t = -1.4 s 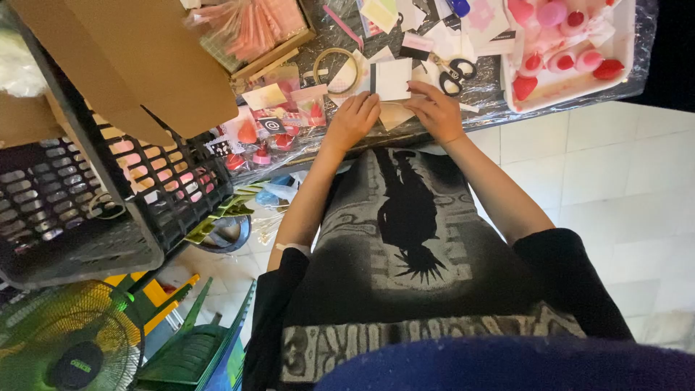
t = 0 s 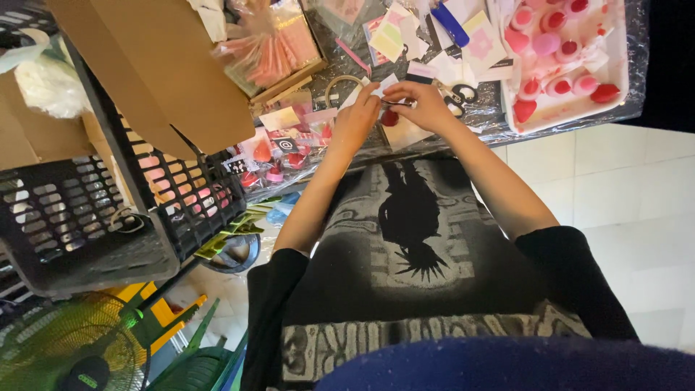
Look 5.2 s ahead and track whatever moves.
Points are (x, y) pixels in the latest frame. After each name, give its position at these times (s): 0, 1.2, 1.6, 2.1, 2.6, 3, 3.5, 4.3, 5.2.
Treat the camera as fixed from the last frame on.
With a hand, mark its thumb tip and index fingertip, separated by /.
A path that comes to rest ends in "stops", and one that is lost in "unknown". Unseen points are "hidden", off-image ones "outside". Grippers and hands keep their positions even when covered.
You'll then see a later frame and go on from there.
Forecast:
left hand: (379, 104)/(375, 101) (377, 107)/(376, 104) (375, 107)/(376, 106) (372, 106)/(378, 98) (376, 129)/(383, 116) (373, 127)/(382, 113) (376, 114)/(377, 106) (377, 108)/(379, 107) (374, 104)/(374, 99)
right hand: (392, 109)/(387, 92) (397, 108)/(397, 102) (401, 103)/(402, 99) (405, 98)/(407, 92) (421, 122)/(407, 114) (417, 117)/(408, 111) (408, 100)/(410, 95) (410, 100)/(411, 95) (425, 77)/(431, 65)

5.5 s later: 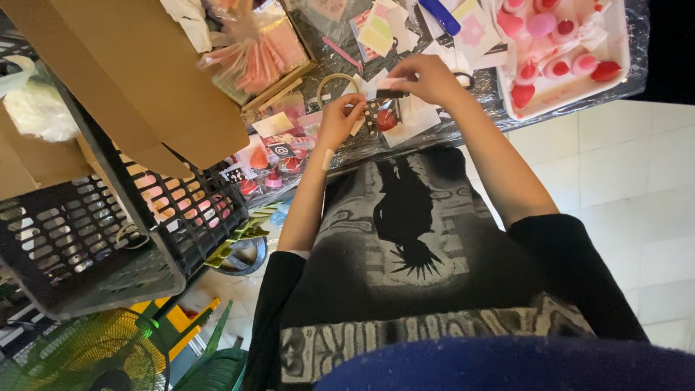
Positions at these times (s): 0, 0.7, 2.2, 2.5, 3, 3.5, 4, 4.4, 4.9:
small pink and black header card: (391, 88) (387, 101) (386, 99) (383, 99) (386, 95) (384, 93) (402, 74) stops
right hand: (392, 88)/(393, 77) (385, 101)/(387, 92) (390, 94)/(390, 88) (389, 92)/(388, 86) (396, 86)/(395, 83) (394, 84)/(393, 80) (410, 64)/(411, 60) (412, 68)/(417, 64) (393, 90)/(396, 82)

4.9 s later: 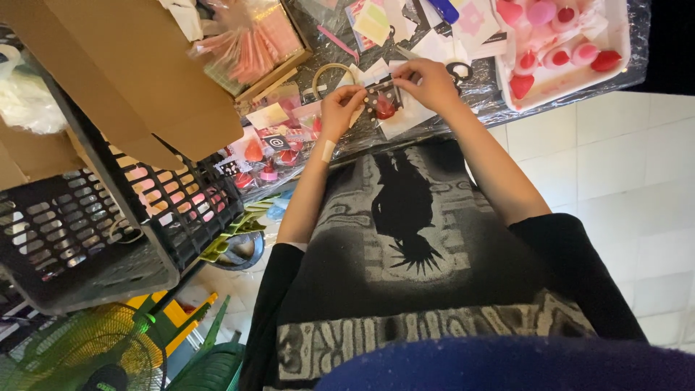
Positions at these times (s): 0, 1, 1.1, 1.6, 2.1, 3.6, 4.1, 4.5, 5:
clear packet with red strawberry and polka-dot backing card: (383, 101) (387, 107) (388, 107) (389, 109) (388, 109) (379, 76) (366, 78) (357, 83) (359, 75)
left hand: (363, 93)/(364, 89) (373, 99)/(373, 90) (372, 98)/(373, 90) (376, 99)/(373, 95) (376, 100)/(373, 94) (365, 104)/(369, 97) (373, 112)/(371, 108) (371, 108)/(363, 112) (368, 115)/(368, 108)
right hand: (394, 84)/(398, 76) (393, 89)/(395, 84) (392, 89)/(395, 85) (392, 91)/(395, 87) (391, 91)/(394, 85) (395, 100)/(394, 97) (390, 109)/(393, 106) (393, 97)/(397, 97) (392, 109)/(391, 105)

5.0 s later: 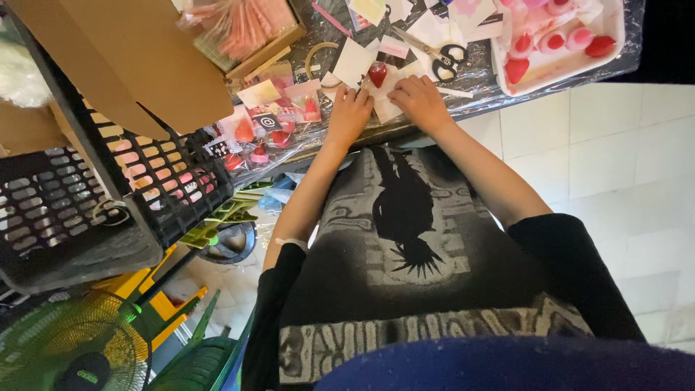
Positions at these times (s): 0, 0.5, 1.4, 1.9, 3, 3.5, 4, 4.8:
clear packet with red strawberry and polka-dot backing card: (358, 65) (358, 65) (376, 84) (382, 96) stops
left hand: (366, 106)/(367, 99) (363, 97)/(365, 85) (362, 79)/(360, 77) (365, 80)/(365, 72) (370, 88)/(371, 81) (370, 83)/(371, 78) stops
right hand: (392, 101)/(391, 97) (396, 92)/(390, 84) (390, 71)/(388, 66) (396, 77)/(396, 73) stops

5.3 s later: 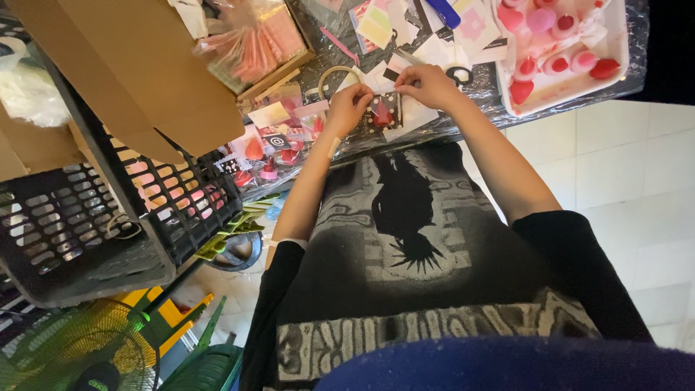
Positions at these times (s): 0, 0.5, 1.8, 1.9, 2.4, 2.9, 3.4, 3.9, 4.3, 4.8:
clear packet with red strawberry and polka-dot backing card: (383, 111) (383, 108) (374, 96) (374, 95) (376, 100) (376, 95) (379, 95) (374, 87) (378, 89) (382, 89)
small pink and black header card: (395, 68) (395, 68) (404, 65) (406, 57) (383, 84) (385, 80) (390, 78) (416, 46) (411, 52) (405, 60)
left hand: (371, 95)/(370, 95) (369, 93)/(368, 84) (361, 84)/(359, 74) (361, 84)/(360, 74) (366, 86)/(363, 78) (372, 87)/(366, 72) (372, 83)/(367, 72) (358, 77)/(354, 71) (363, 82)/(359, 73) (365, 82)/(367, 81)
right hand: (397, 91)/(398, 87) (397, 88)/(399, 84) (409, 73)/(408, 58) (411, 64)/(413, 45) (389, 85)/(385, 74) (391, 78)/(390, 72) (395, 77)/(395, 69) (423, 51)/(421, 38) (394, 82)/(397, 67) (393, 77)/(398, 81)

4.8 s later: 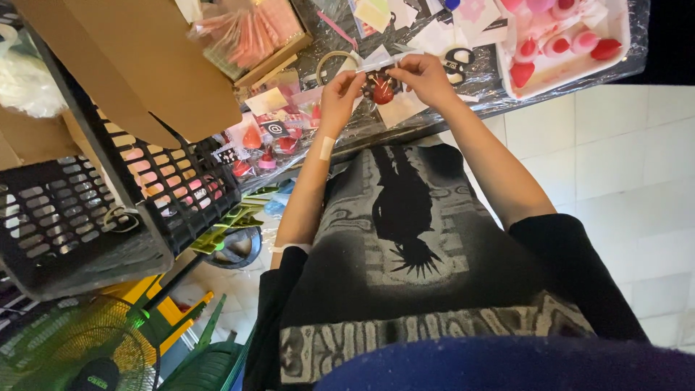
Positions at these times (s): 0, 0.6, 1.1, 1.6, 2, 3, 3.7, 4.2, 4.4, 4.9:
clear packet with red strawberry and polka-dot backing card: (379, 85) (378, 90) (378, 96) (380, 93) (377, 94) stops
left hand: (361, 77)/(364, 76) (360, 80)/(362, 76) (360, 89)/(362, 86) (368, 94)/(361, 84) (360, 87)/(364, 89) stops

